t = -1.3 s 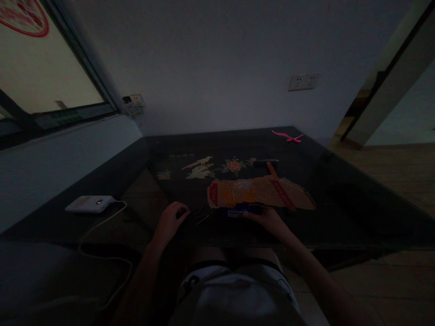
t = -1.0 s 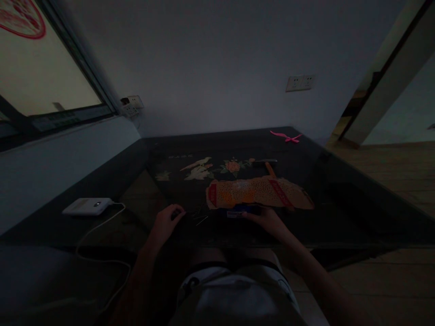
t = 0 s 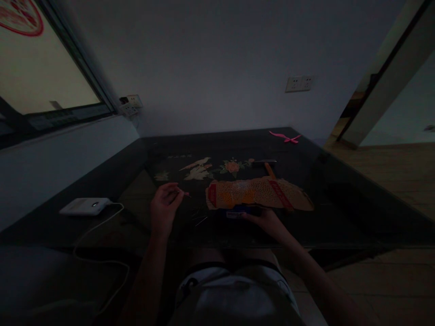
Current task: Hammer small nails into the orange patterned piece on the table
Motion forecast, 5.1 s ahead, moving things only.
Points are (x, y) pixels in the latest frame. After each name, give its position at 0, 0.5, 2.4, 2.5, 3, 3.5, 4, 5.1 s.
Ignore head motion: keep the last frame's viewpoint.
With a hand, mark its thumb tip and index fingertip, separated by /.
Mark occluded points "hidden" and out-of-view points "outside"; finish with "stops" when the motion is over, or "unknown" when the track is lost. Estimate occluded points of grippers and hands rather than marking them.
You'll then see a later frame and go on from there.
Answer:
wooden-handled hammer: (271, 174) (271, 174) (288, 165) (298, 160) (281, 165) (266, 178) (259, 185) (258, 191)
small metal nail: (185, 193) (218, 177) (223, 182) (222, 180) (223, 182) stops
left hand: (183, 192)/(176, 185) (219, 179)/(217, 174) (223, 184)/(223, 180) (222, 183)/(222, 179) (223, 184)/(223, 180) (224, 186)/(224, 184) stops
right hand: (243, 213)/(242, 205) (243, 213)/(242, 205) (285, 174)/(287, 170) (291, 168)/(292, 164) (278, 176)/(274, 168) (274, 201)/(264, 184) (267, 209)/(256, 187) (264, 212)/(253, 194)

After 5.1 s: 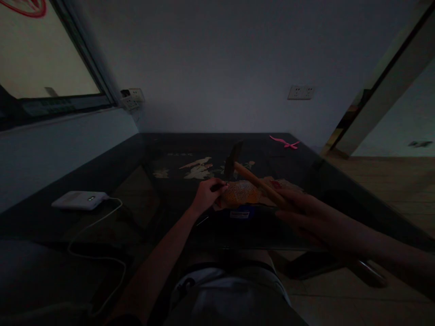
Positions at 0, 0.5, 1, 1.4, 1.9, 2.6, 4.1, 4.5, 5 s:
wooden-handled hammer: (272, 192) (273, 193) (274, 195) (274, 196) (272, 199) (273, 197) (273, 197) (272, 200) (270, 205)

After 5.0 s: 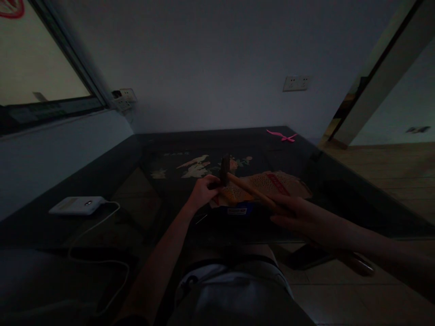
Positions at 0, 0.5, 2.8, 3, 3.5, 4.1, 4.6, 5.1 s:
wooden-handled hammer: (266, 200) (268, 201) hidden (295, 197) (282, 193) (276, 188) (274, 193) (272, 199)
small metal nail: hidden hidden (228, 178) (228, 179) (228, 183) (228, 183) stops

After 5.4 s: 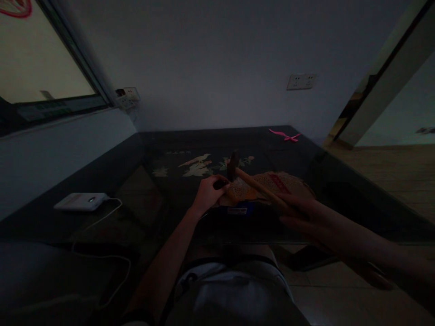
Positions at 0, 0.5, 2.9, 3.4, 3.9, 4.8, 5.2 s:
wooden-handled hammer: (275, 198) (273, 201) (311, 200) (307, 202) (303, 204) (281, 192) (282, 190)
small metal nail: hidden hidden (194, 186) (195, 167) (233, 175) (233, 180) (233, 180)
left hand: (228, 186)/(229, 183) (228, 187)/(229, 184) (190, 187)/(190, 187) (196, 173)/(193, 166) (233, 177)/(233, 176) (232, 183)/(234, 181) (233, 184)/(234, 182)
right hand: (278, 217)/(264, 202) (277, 216)/(262, 203) (317, 228)/(306, 210) unknown

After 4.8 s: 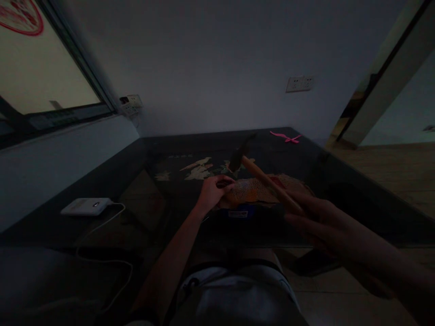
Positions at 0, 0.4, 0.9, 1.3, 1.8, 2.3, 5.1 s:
wooden-handled hammer: (281, 194) (281, 192) (278, 200) (278, 199) (276, 203) (278, 201) hidden
left hand: (233, 186)/(235, 184) (234, 187)/(234, 185) (234, 188)/(233, 183) (233, 187)/(232, 182) (233, 188)/(231, 179) (234, 188)/(231, 178) (192, 209)/(194, 208)
right hand: (283, 216)/(271, 196) (282, 212)/(267, 190) (281, 218)/(266, 198) stops

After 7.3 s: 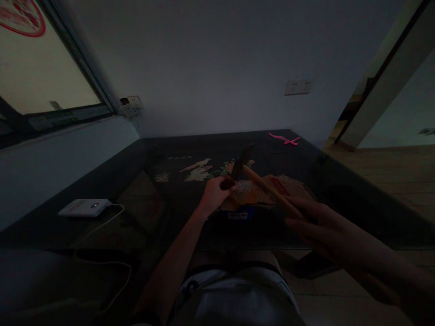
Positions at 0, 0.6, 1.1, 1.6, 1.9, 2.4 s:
left hand: (235, 187)/(235, 185) (235, 188)/(236, 186) (236, 188)/(235, 181) (236, 188)/(234, 180) (236, 189)/(233, 178) (237, 189)/(232, 175)

